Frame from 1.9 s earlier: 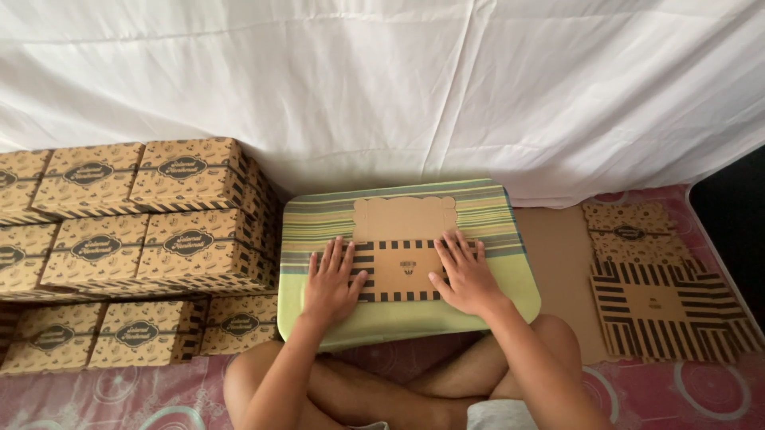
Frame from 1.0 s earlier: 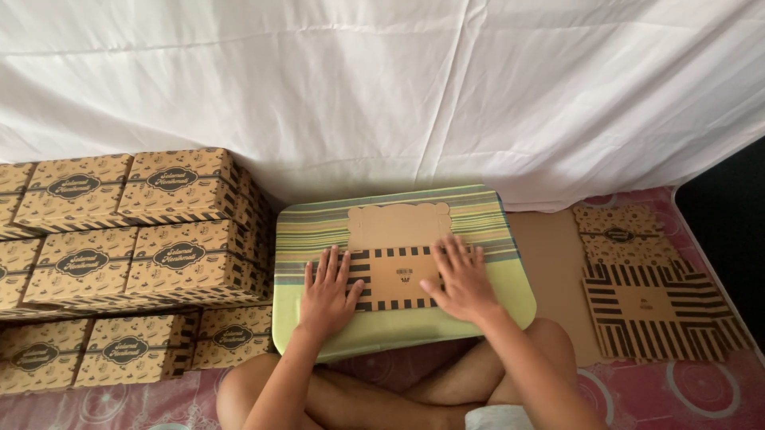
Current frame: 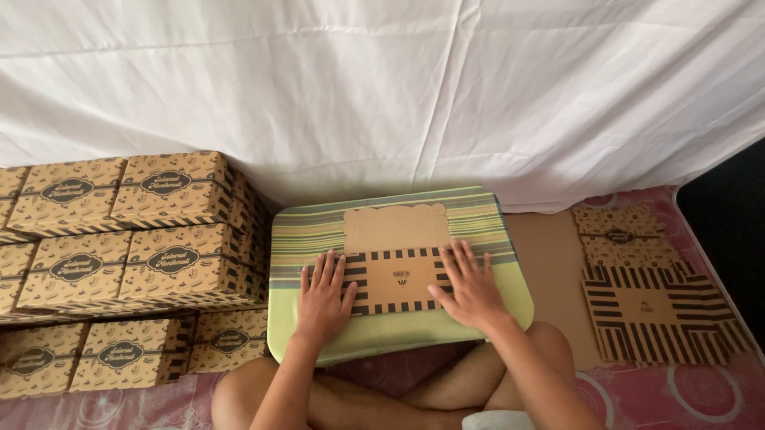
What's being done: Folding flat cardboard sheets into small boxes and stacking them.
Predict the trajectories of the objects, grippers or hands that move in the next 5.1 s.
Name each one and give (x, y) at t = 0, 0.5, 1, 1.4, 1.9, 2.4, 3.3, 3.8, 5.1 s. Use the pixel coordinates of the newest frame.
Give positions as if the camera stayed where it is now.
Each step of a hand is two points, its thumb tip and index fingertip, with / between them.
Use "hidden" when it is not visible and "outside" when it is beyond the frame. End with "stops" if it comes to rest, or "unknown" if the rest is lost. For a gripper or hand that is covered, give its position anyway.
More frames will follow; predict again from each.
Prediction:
printed brown cardboard box blank: (398, 266) (394, 264) (394, 266) (390, 268) (393, 267) (396, 266) (396, 265) (400, 261) (429, 317)
left hand: (356, 286)/(343, 258) (472, 279)/(454, 241) (337, 265)/(313, 240) (462, 289)/(441, 251) (358, 288)/(336, 258) (356, 289)/(342, 259) (468, 278)/(452, 246) (419, 271)/(393, 243) (368, 319)/(350, 295)
right hand: (427, 283)/(441, 248) (441, 295)/(445, 252) (430, 287)/(444, 250) (443, 296)/(442, 255) (428, 286)/(444, 251) (337, 291)/(342, 254) (456, 277)/(463, 235) (447, 271)/(464, 236) (465, 336)/(486, 302)

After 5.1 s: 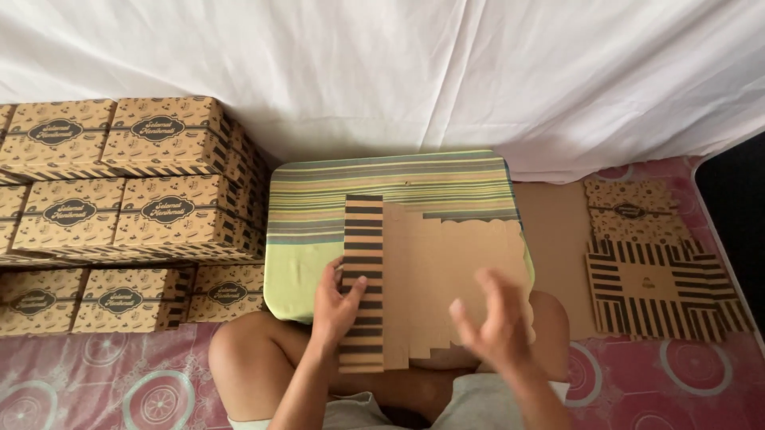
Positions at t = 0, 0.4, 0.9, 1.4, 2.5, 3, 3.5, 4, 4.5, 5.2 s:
printed brown cardboard box blank: (424, 284) (423, 259) (421, 255) (421, 250) (388, 257) (393, 259) stops
left hand: (362, 282)/(346, 257) (361, 264)/(348, 235) (392, 277)/(381, 245) (433, 274)/(429, 237) (368, 250)/(373, 230) (360, 238)/(366, 228) (396, 252)/(385, 222) stops
right hand: (458, 305)/(483, 273) (502, 302)/(542, 277) (491, 279)/(522, 260) (484, 282)/(522, 241) (397, 257)/(405, 216) (385, 275)/(391, 234) (392, 275)/(410, 240) (391, 242)/(415, 209) (402, 295)/(426, 251) (404, 340)/(429, 287)

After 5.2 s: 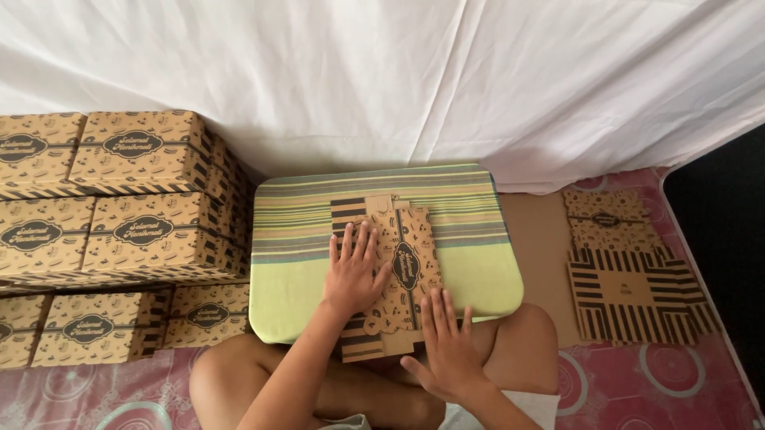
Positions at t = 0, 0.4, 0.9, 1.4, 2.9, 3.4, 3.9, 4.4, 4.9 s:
left hand: (389, 264)/(373, 232) (389, 263)/(373, 232) (388, 264)/(370, 229) (389, 263)/(371, 230) (380, 254)/(375, 231) (369, 252)/(357, 227) (370, 255)/(361, 226) (360, 255)/(357, 229) (357, 255)/(346, 224)
right hand: (400, 356)/(423, 300) (381, 237)/(404, 201) (400, 361)/(418, 304) (383, 246)/(401, 209) (372, 239)/(386, 201) (379, 352)/(390, 294) (359, 263)/(371, 218) (354, 282)/(368, 236) (367, 361)/(371, 289)

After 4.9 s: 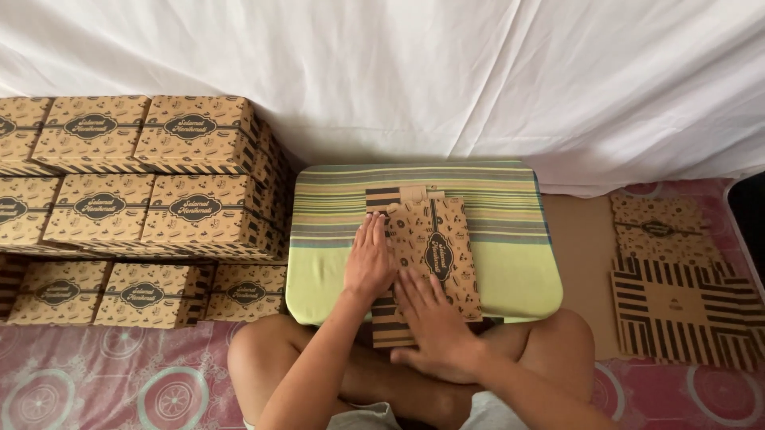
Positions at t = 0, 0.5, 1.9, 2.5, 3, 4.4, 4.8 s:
printed brown cardboard box blank: (421, 264) (420, 264) (472, 258) (464, 238) (473, 216) (459, 207) (461, 208)
left hand: (386, 249)/(378, 218) (376, 235)/(372, 216) (373, 327)/(383, 311) (389, 294)/(377, 284) (400, 268)/(370, 239) (406, 261)/(404, 241) (389, 255)/(393, 240)
right hand: (390, 353)/(398, 282) (376, 274)/(386, 211) (559, 297)/(578, 289) (440, 365)/(444, 328) (444, 310)/(465, 271) (419, 261)/(452, 220) (406, 277)/(438, 231)

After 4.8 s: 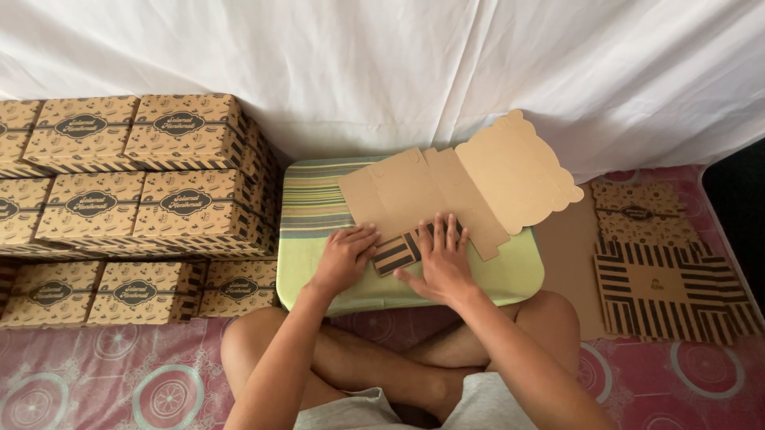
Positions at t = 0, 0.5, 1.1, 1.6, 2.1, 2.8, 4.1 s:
right hand: (394, 270)/(425, 225) (364, 298)/(393, 242) (364, 355)/(362, 304) (408, 236)/(447, 202) (369, 285)/(406, 232) (341, 356)/(353, 284) (349, 300)/(386, 244)

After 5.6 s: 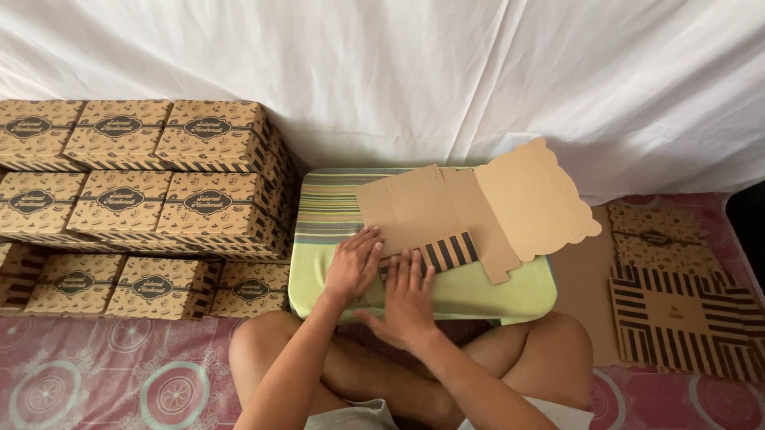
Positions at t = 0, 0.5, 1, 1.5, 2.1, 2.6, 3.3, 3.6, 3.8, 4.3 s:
printed brown cardboard box blank: (465, 215) (463, 216) (441, 227) stops
left hand: (380, 245)/(384, 239) (388, 274)/(384, 256) (399, 292)/(396, 280) (429, 244)/(421, 217) (429, 237)/(422, 213) (426, 234)/(422, 213) (424, 235)/(419, 211) (424, 233)/(419, 210) (420, 232)/(419, 210) (412, 238)/(420, 210)
right hand: (353, 315)/(395, 261) (395, 335)/(428, 288) (422, 354)/(444, 312) (413, 344)/(440, 299) (410, 310)/(445, 260) (404, 311)/(434, 256) (407, 314)/(442, 256) (404, 295)/(436, 238) (392, 320)/(429, 262) (405, 296)/(433, 244)

